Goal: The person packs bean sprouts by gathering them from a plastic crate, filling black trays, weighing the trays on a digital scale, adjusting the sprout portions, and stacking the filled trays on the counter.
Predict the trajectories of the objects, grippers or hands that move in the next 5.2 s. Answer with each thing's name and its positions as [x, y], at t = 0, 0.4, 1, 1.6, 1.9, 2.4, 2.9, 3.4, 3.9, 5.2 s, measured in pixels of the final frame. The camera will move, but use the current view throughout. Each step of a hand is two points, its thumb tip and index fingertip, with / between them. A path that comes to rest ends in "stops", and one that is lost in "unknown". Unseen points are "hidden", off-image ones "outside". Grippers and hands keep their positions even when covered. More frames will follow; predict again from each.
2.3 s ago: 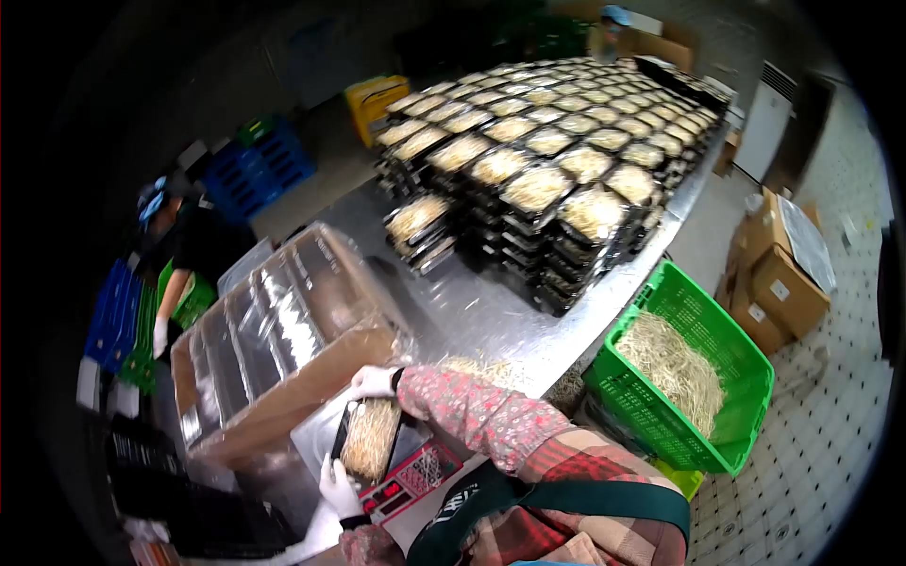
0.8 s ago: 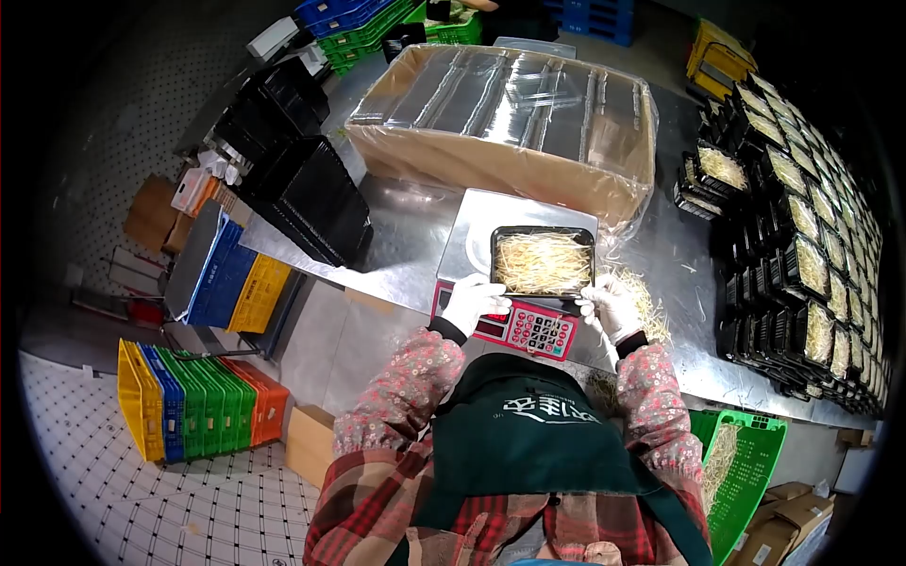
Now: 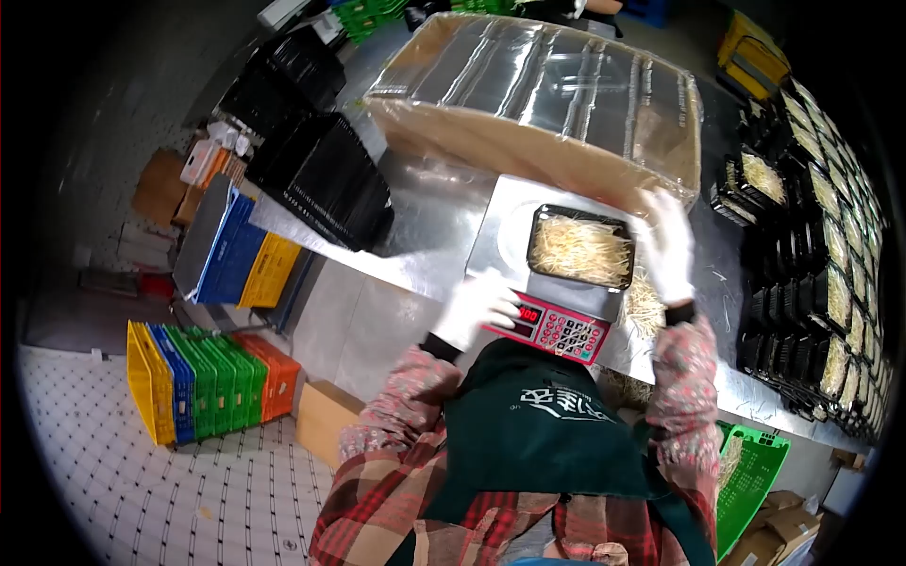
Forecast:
black tray of bean sprouts: [580, 249] [577, 247] [726, 249] [738, 251] stops
green plastic crate of sprouts: [743, 478] [743, 478] [743, 478] [743, 478] [743, 478] [743, 478] [743, 478] [743, 478] [743, 478] [721, 514]
left hand: [487, 275]/[507, 288] [553, 265]/[565, 287] [600, 268]/[604, 285] [712, 224]/[704, 210] [733, 246]/[723, 225] unknown
right hand: [635, 222]/[646, 195] [547, 221]/[560, 191] [737, 268]/[740, 272] [739, 285]/[751, 286] [688, 338]/[688, 315] [798, 442]/[799, 439] [822, 429]/[816, 411] [827, 421]/[821, 421] [860, 400]/[866, 392] [696, 508]/[681, 515]

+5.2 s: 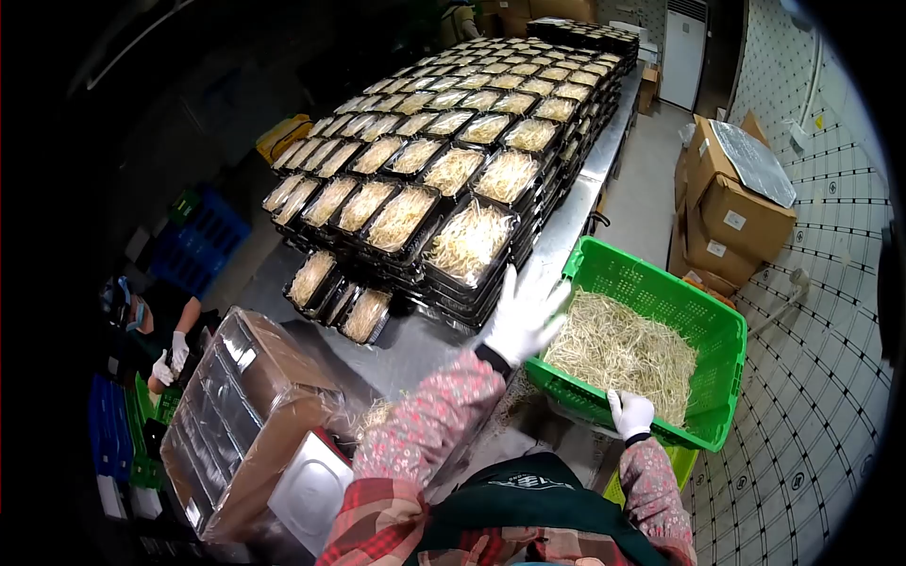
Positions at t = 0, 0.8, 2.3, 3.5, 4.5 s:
green plastic crate of sprouts: [637, 344] [640, 345] [623, 367] stops
left hand: [558, 318]/[562, 282] [504, 262]/[502, 240] [611, 404]/[605, 388] [569, 344]/[569, 362] [545, 377]/[538, 363]
right hand: [611, 393]/[620, 405] [604, 407]/[622, 403] [650, 421]/[672, 388] [622, 350]/[629, 342] [634, 372]/[638, 360]

